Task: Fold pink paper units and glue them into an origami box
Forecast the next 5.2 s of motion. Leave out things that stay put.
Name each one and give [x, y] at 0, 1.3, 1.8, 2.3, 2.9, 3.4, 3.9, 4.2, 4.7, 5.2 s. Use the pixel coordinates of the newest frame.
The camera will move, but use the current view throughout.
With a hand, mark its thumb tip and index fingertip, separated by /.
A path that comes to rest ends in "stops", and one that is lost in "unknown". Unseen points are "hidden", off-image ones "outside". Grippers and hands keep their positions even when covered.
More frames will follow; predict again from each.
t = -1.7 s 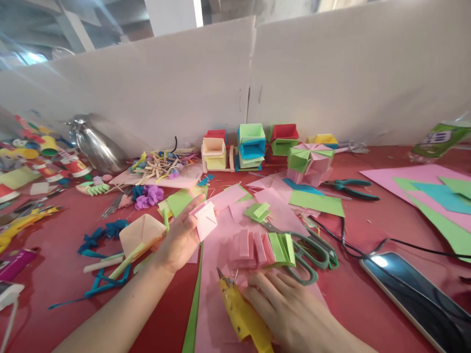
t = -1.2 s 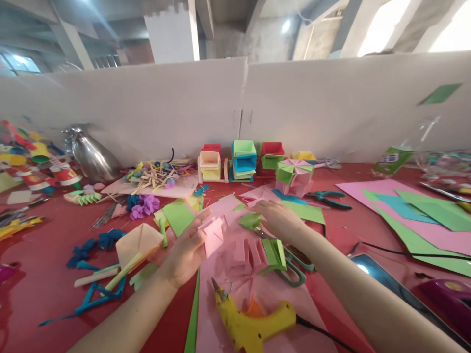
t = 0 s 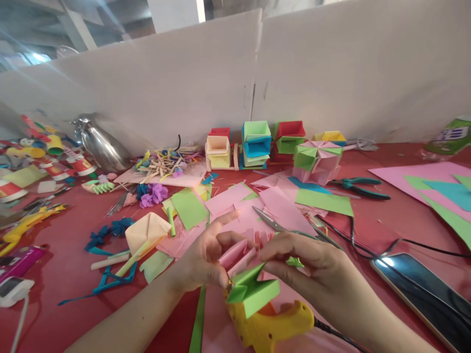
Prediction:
pink folded paper unit: [236, 259] [240, 274] [241, 275] [252, 247] [248, 256] [246, 263] [246, 260] [245, 264] [249, 252] [245, 253]
green folded paper unit: [253, 291] [255, 304] [255, 305] [259, 272] [253, 275] [253, 283] [253, 282] [254, 287] [259, 276] [264, 278]
left hand: [226, 281]/[232, 206] [231, 316]/[245, 224] [236, 313]/[246, 223] [237, 267]/[255, 257] [240, 260]/[244, 267] [241, 266]/[244, 271] [235, 263]/[240, 274] [240, 266]/[242, 277] [238, 265]/[251, 262] [243, 273]/[244, 277]
right hand: [264, 261]/[260, 264] [264, 272]/[254, 279] [265, 270]/[257, 282] [281, 257]/[265, 264] [263, 265]/[252, 265] [261, 267]/[258, 286] [262, 262]/[253, 273] [260, 266]/[255, 282] [267, 253]/[258, 263] [266, 253]/[258, 253]

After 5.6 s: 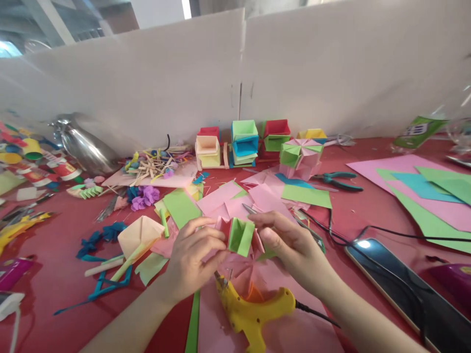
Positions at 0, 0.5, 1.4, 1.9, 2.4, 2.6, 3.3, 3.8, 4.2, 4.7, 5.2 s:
yellow hot glue gun: [251, 314] [251, 314] [251, 314] [251, 314] [251, 314] [251, 314] [247, 316] [294, 238] [284, 249] [290, 248] [298, 240]
pink folded paper unit: [223, 231] [225, 227] [233, 227] [230, 211] hidden hidden hidden [214, 166] [223, 171] stops
green folded paper unit: [241, 237] [241, 231] [249, 235] [245, 226] [250, 226] [245, 220] [218, 177] [231, 186] [238, 191] stops
left hand: [226, 245]/[227, 253] [227, 241]/[229, 248] [236, 242]/[234, 249] [257, 262]/[252, 232] [251, 244]/[247, 237] [246, 235]/[243, 232] [203, 177]/[206, 176] [224, 193]/[220, 194] [229, 202]/[228, 201] [231, 204]/[228, 202] [227, 208]/[225, 207]
right hand: [258, 229]/[248, 222] [260, 222]/[256, 221] [254, 222]/[261, 227] [249, 214]/[251, 209] [254, 212]/[256, 209] [256, 208]/[256, 202] [266, 314]/[247, 297] [270, 240]/[276, 250] [263, 249]/[273, 255] [270, 246]/[282, 259] [275, 238]/[288, 253]

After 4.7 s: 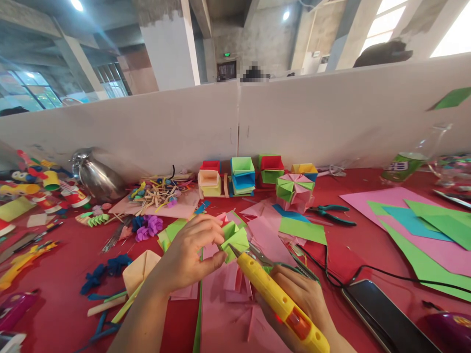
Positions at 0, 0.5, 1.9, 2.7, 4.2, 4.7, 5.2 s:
yellow hot glue gun: [277, 299] [283, 295] outside outside stops
pink folded paper unit: [222, 221] [221, 220] hidden [211, 220] hidden hidden hidden
green folded paper unit: [234, 241] [234, 241] [205, 215] [225, 235] [247, 256] stops
left hand: [227, 252]/[224, 251] [223, 255]/[222, 256] [199, 223]/[196, 224] [217, 241]/[216, 239] [244, 282]/[239, 273] [244, 280]/[241, 281] [239, 276]/[242, 282]
right hand: [262, 293]/[273, 307] [266, 285]/[278, 302] [250, 336]/[236, 323] [260, 256]/[251, 261] [269, 249]/[261, 250] [270, 252]/[256, 249] [265, 263]/[260, 270]

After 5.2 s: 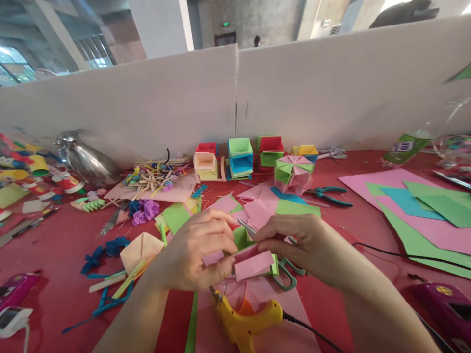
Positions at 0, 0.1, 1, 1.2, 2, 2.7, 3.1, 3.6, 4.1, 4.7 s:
pink folded paper unit: hidden hidden [233, 219] [233, 218] [223, 210] hidden hidden hidden hidden hidden
green folded paper unit: [242, 237] [242, 236] [239, 237] [238, 236] [230, 226] [222, 231] [224, 229] [215, 237] [204, 235] [209, 233]
pink folded paper unit: [253, 263] [253, 262] [241, 257] [241, 255] [239, 239] [229, 249] [231, 246] [234, 242] [221, 225] [223, 220]
left hand: [233, 254]/[236, 260] [234, 255]/[236, 258] [238, 249]/[233, 259] [239, 248]/[231, 261] [232, 235]/[228, 246] [226, 234]/[228, 229] [230, 232]/[232, 225] [227, 228]/[229, 232] [209, 211]/[205, 220] [211, 208]/[209, 216]
right hand: [261, 241]/[256, 248] [260, 240]/[257, 248] [246, 246]/[243, 258] [245, 247]/[244, 256] [253, 231]/[241, 232] [240, 242]/[227, 237] [241, 230]/[235, 231] [246, 225]/[235, 224] [264, 240]/[252, 242] [267, 250]/[257, 259]

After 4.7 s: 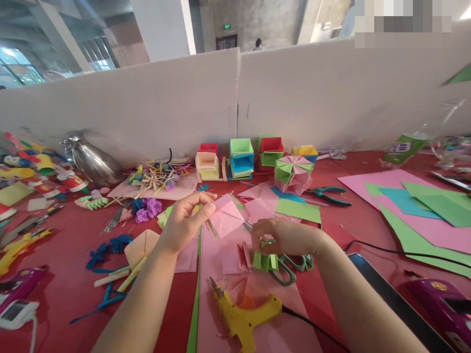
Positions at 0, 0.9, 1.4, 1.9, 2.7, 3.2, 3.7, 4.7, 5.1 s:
yellow hot glue gun: [243, 318] [245, 312] [257, 304] [275, 291] [293, 309] [308, 324] [244, 342] outside outside
pink folded paper unit: [226, 216] [225, 217] [229, 226] [232, 231] [230, 240] [232, 262] [203, 260] [225, 245] [207, 263]
green folded paper unit: [262, 259] [263, 251] [263, 251] [263, 251] [263, 251] [263, 251] [263, 251] [267, 254] [247, 268]
left hand: [214, 204]/[212, 212] [216, 216]/[210, 217] [223, 241]/[214, 231] [225, 255]/[216, 238] [226, 264]/[214, 246] [224, 294]/[211, 268] [193, 259]/[190, 258] [217, 249]/[220, 235] [202, 272]/[205, 255]
right hand: [268, 247]/[258, 254] [279, 310]/[251, 302] unknown

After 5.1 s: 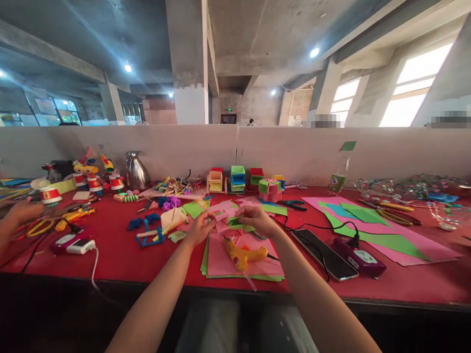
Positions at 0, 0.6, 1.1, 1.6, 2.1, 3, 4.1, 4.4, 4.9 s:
pink folded paper unit: [219, 217] [223, 222] [223, 212] [225, 220] [226, 221] [228, 223] [229, 217] hidden hidden
green folded paper unit: [242, 224] [234, 238] [230, 224] [228, 236] [231, 236] [232, 239] [230, 228] [231, 221] [230, 206]
left hand: [217, 220]/[218, 214] [219, 226]/[220, 227] [219, 215]/[220, 216] [219, 222]/[221, 223] [221, 227]/[223, 228] [223, 229]/[224, 232] [228, 220]/[227, 223] [230, 217]/[228, 222] [234, 208]/[234, 203]
right hand: [236, 218]/[233, 214] [237, 231]/[238, 229] [236, 216]/[236, 220] [235, 228]/[234, 229] [238, 226]/[234, 227] [239, 227]/[233, 226] [236, 219]/[232, 220] [233, 217]/[233, 218] [230, 209]/[229, 205]

